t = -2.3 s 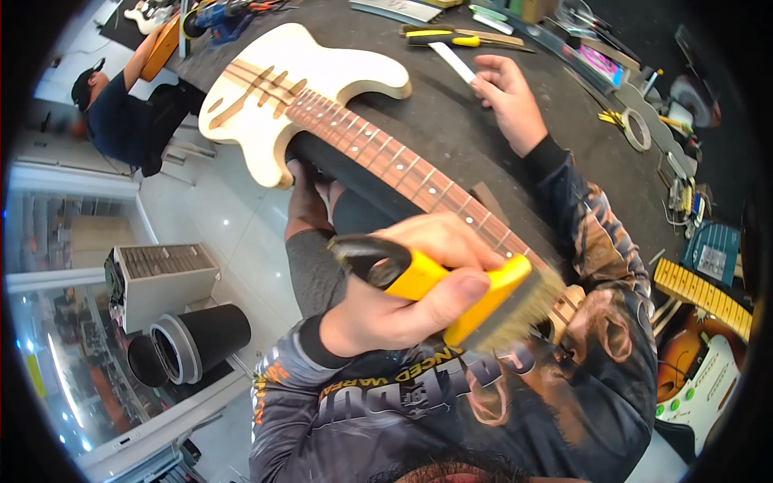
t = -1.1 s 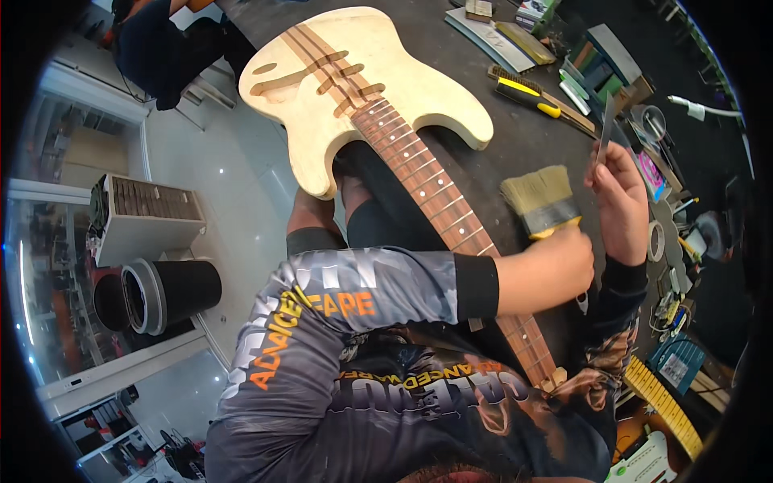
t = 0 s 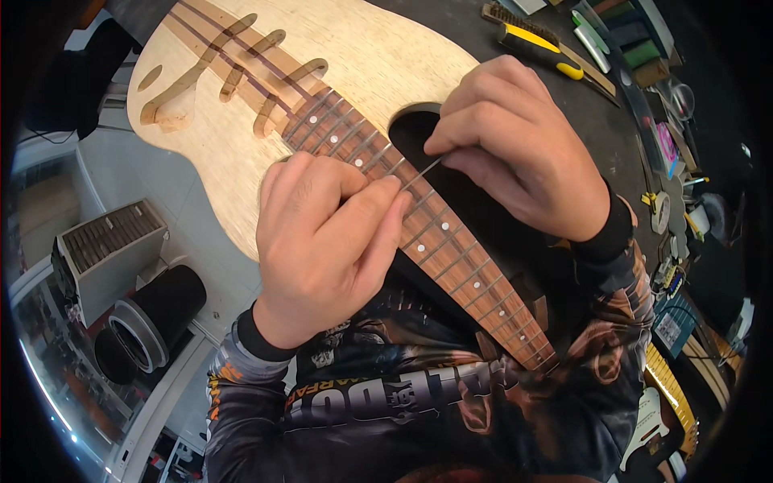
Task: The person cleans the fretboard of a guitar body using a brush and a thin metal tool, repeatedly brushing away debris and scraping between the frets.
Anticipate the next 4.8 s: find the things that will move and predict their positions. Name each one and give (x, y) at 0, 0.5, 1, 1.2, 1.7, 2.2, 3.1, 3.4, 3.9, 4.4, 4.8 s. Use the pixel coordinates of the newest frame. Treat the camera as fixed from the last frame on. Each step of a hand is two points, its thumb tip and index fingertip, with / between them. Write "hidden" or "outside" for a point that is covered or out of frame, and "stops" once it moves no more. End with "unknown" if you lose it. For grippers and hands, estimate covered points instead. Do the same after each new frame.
thin metal blade: (419, 176) (311, 200) (328, 191) (337, 187) (199, 197) (335, 203) (436, 211) (435, 213) (435, 202) (422, 204) (437, 206)
unfinished wooden electric guitar: (319, 126) (319, 126) (334, 118) (330, 106) (359, 116) (322, 125) stops
left hand: (387, 200)/(394, 183) (268, 236)/(288, 233) (292, 221)/(305, 223) (298, 216)/(309, 217) (204, 231)/(214, 226) (303, 224)/(298, 222) (398, 229)/(408, 215) (398, 233)/(405, 220) (399, 225)/(406, 215) (390, 226)/(397, 213) (398, 227)/(408, 218)
right hand: (457, 161)/(444, 147) (486, 320)/(522, 231) (523, 333)/(560, 264) (537, 344)/(575, 276) (513, 75)/(491, 43) (492, 85)/(472, 63) (458, 194)/(448, 176) (459, 194)/(453, 184) (458, 186)/(453, 167) (452, 189)/(447, 171) (468, 191)/(461, 174)

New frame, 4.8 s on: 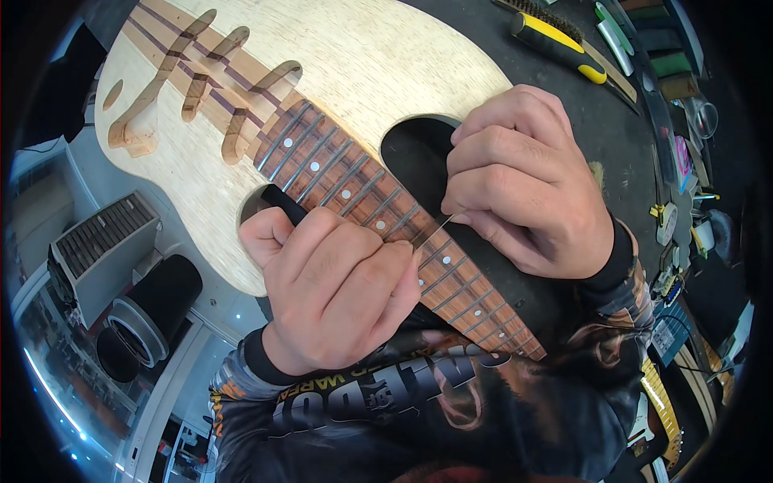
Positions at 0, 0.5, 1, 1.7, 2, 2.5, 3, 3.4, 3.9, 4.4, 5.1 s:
thin metal blade: (431, 234) (423, 229) (415, 229) (436, 234) (414, 221) (412, 231) (412, 231) (408, 227) (431, 227) (423, 230) (428, 233)
left hand: (388, 252)/(398, 250) (384, 251)/(391, 248) (382, 251)/(387, 245) (391, 251)/(399, 249) (380, 242)/(387, 239) (378, 248)/(384, 247) (376, 248)/(382, 247) (374, 246)/(379, 246) (390, 242)/(398, 242) (385, 243)/(394, 245) (388, 247)/(395, 249)
right hand: (468, 213)/(460, 201) (458, 209)/(451, 195) (452, 206)/(447, 195) (467, 209)/(460, 198) (453, 199)/(445, 188) (450, 209)/(439, 196) (451, 208)/(440, 197) (452, 204)/(439, 194) (457, 206)/(453, 194) (450, 206)/(446, 197) (453, 209)/(447, 200)

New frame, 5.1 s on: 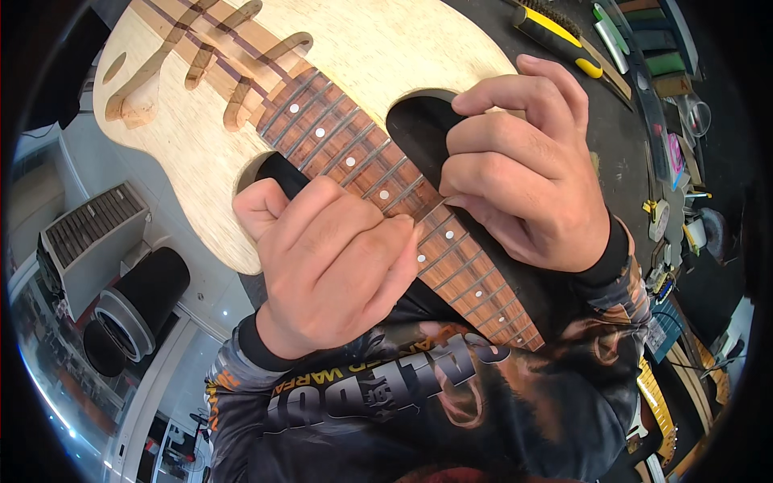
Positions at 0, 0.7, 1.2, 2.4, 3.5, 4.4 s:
thin metal blade: (430, 211) (415, 210) (407, 212) (415, 215) (426, 216) (411, 224)
left hand: (388, 227)/(397, 225) (379, 226)/(386, 225) (373, 227)/(380, 228) (378, 231)/(387, 229) (386, 229)/(392, 229) (373, 237)/(380, 235)
right hand: (455, 189)/(451, 177) (445, 191)/(440, 176) (441, 192)/(435, 180) (447, 191)/(439, 182) (458, 193)/(453, 179) (454, 195)/(442, 188)

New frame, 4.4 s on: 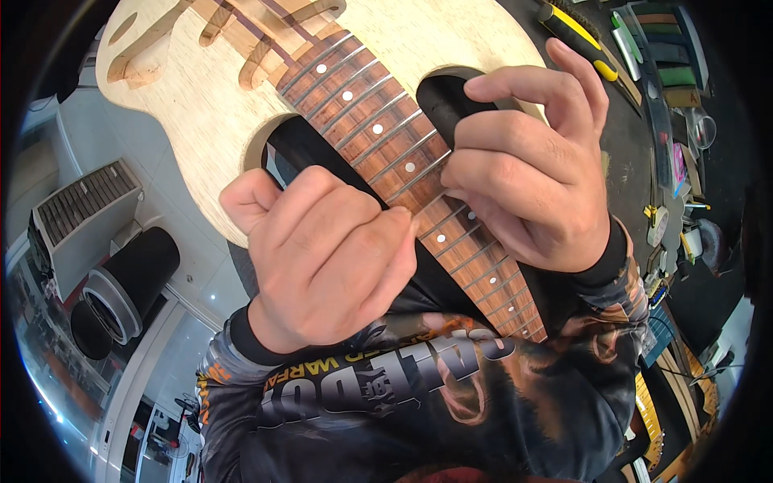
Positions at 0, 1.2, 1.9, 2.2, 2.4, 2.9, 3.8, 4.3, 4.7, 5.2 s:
thin metal blade: (428, 205) (416, 206) (422, 216) (422, 201) (427, 215) (426, 215) (423, 214) (421, 221) stops
left hand: (385, 217)/(396, 214) (372, 220)/(381, 221) (375, 231)/(384, 227) (376, 219)/(386, 215) (378, 229)/(388, 225) (379, 228)/(387, 226) (376, 228)/(386, 225) (373, 232)/(383, 230) stops
right hand: (470, 179)/(463, 169) (462, 184)/(449, 173) (458, 189)/(452, 181) (460, 177)/(452, 170) (459, 186)/(454, 180) (460, 186)/(456, 177) (461, 183)/(457, 175) (456, 194)/(451, 181) (456, 196)/(449, 179) (454, 197)/(450, 186)

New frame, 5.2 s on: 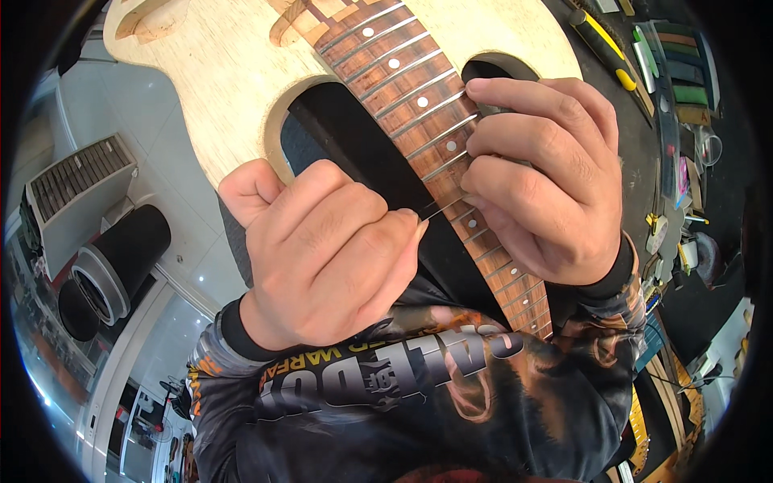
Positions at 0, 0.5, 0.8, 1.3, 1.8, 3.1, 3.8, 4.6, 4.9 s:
thin metal blade: (442, 209) (440, 206) (437, 211) (449, 145) (474, 181) (468, 152) (464, 170) (472, 174) (468, 162)
left hand: (389, 218)/(401, 215) (386, 215)/(398, 213) (384, 217)/(395, 217) (377, 192)/(389, 187) (413, 192)/(437, 186) (405, 170)/(434, 162) (401, 181)/(431, 173) (399, 178)/(435, 174) (402, 173)/(438, 168)
right hand: (479, 183)/(481, 170) (478, 184)/(478, 169) (475, 186)/(470, 170) (552, 112)/(544, 64) (506, 159)/(512, 138) (502, 138)/(509, 117) (498, 151)/(508, 131) (504, 153)/(514, 136) (503, 145)/(512, 127)

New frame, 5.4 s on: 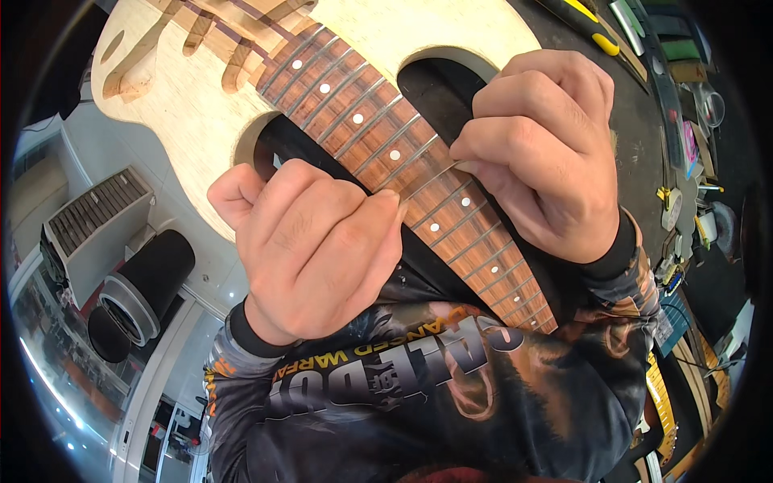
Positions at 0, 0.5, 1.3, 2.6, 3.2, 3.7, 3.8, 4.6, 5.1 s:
thin metal blade: (429, 181) (418, 165) (424, 168) (431, 170) (429, 175) (427, 156) (428, 165) (433, 183) (419, 165)
left hand: (367, 196)/(386, 191) (362, 190)/(380, 184) (369, 185)/(387, 181) (372, 186)/(392, 176) (370, 192)/(386, 183) (374, 185)/(391, 177) (373, 189)/(392, 181) (373, 197)/(390, 187) (369, 194)/(381, 185)
right hand: (471, 159)/(467, 141) (465, 147)/(457, 126) (468, 149)/(458, 129) (472, 142)/(466, 124) (468, 149)/(466, 133) (467, 135)/(466, 118) (471, 142)/(468, 125) (469, 150)/(466, 134) (459, 141)/(459, 127)

